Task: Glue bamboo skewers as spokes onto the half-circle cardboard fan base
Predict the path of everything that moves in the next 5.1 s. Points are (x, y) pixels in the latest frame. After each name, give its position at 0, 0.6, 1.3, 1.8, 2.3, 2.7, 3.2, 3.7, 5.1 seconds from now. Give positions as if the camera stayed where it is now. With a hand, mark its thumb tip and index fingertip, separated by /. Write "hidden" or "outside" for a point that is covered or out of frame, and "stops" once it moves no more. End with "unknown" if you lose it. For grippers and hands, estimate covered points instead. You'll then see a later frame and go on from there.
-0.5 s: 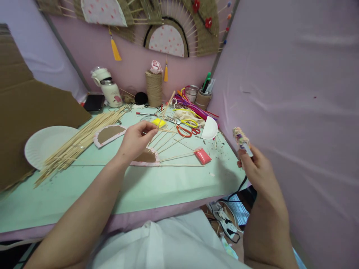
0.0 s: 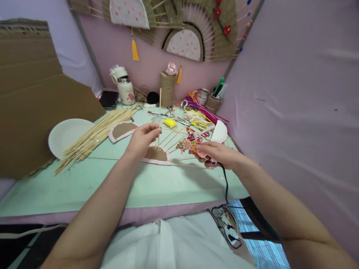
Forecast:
floral hot glue gun: (195, 145) (174, 151) (171, 152) (171, 152) (171, 152) (172, 152) (173, 152) (187, 144) (236, 156)
bamboo skewer: (160, 117) (153, 138) (154, 139) (153, 139) (154, 139) (154, 140) (154, 140) (154, 138) (187, 155)
left hand: (163, 130)/(160, 129) (160, 142)/(155, 144) (160, 143)/(155, 145) (160, 143)/(155, 145) (160, 144)/(155, 145) (160, 144)/(155, 145) (160, 143)/(155, 146) (159, 144)/(154, 145) (182, 150)/(183, 152)
right hand: (192, 147)/(198, 157) (169, 149)/(185, 160) (168, 151)/(183, 160) (168, 152)/(183, 160) (168, 152)/(182, 161) (169, 151)/(184, 160) (170, 151)/(185, 160) (186, 149)/(195, 156) (192, 147)/(190, 148)

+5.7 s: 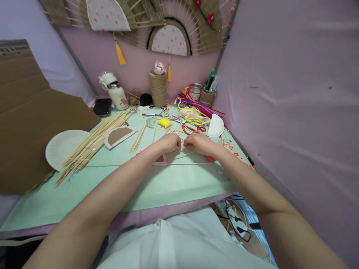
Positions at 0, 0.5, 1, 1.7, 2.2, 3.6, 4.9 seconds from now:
pink clay packet: (210, 158) (210, 158) (210, 158) (210, 158) (210, 158) (210, 158) (209, 150)
right hand: (188, 145)/(185, 148) (214, 146)/(211, 144) (221, 154)/(218, 152) (220, 155)/(217, 153) (207, 148)/(203, 147) (183, 146)/(183, 147) (208, 151)/(214, 147)

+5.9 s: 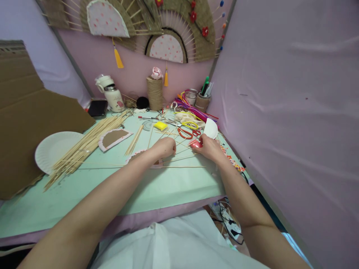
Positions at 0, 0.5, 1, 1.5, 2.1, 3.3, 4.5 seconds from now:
bamboo skewer: (182, 152) (181, 152) (181, 152) (181, 152) (180, 153) (172, 156) (172, 157)
left hand: (173, 153)/(174, 153) (172, 154)/(174, 154) (173, 154)/(173, 154) (173, 148)/(173, 148) (135, 157)/(143, 153) (144, 164)/(152, 165) (146, 166)/(154, 168)
right hand: (194, 146)/(200, 142) (193, 146)/(201, 144) (201, 146)/(206, 146) (206, 148)/(207, 149) (206, 153)/(204, 151) (170, 155)/(165, 159) (168, 161)/(163, 164)

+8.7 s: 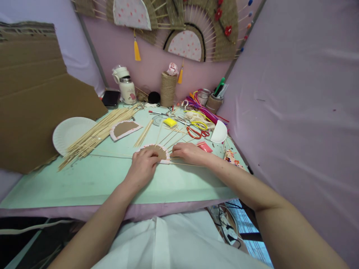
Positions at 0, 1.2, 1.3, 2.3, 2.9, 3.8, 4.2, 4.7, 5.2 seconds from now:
floral hot glue gun: (231, 157) (231, 157) (231, 157) (232, 158) (232, 159) (193, 144) (179, 146) (174, 147) (173, 147)
bamboo skewer: hidden hidden hidden (186, 143) (172, 130) (155, 118) (156, 122) stops
left hand: (155, 160)/(162, 163) (155, 160)/(161, 162) (155, 160)/(161, 162) (182, 140)/(179, 145) (173, 129)/(174, 129) (161, 130)/(158, 129) stops
right hand: (175, 157)/(171, 158) (177, 156)/(172, 156) (178, 154)/(173, 155) (231, 166)/(233, 159) (234, 164)/(235, 156) (189, 147)/(193, 155) (172, 146)/(184, 156) (167, 149)/(183, 156) (166, 150)/(183, 155)

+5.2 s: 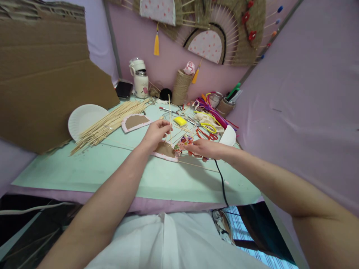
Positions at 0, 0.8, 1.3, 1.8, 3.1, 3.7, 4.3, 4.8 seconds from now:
floral hot glue gun: (187, 145) (189, 145) (189, 146) (206, 138) (240, 164) stops
bamboo skewer: (170, 119) (170, 119) (170, 119) (171, 118) (193, 143) stops
left hand: (173, 127)/(171, 126) (174, 128)/(171, 127) (174, 128)/(171, 127) (174, 128)/(171, 127) (186, 144)/(188, 145) stops
right hand: (180, 147)/(194, 155) (182, 146)/(195, 155) (182, 147)/(195, 156) (199, 139)/(208, 149) (237, 168)/(247, 161) (234, 165)/(239, 158) (232, 167)/(236, 159) (230, 168)/(233, 160)

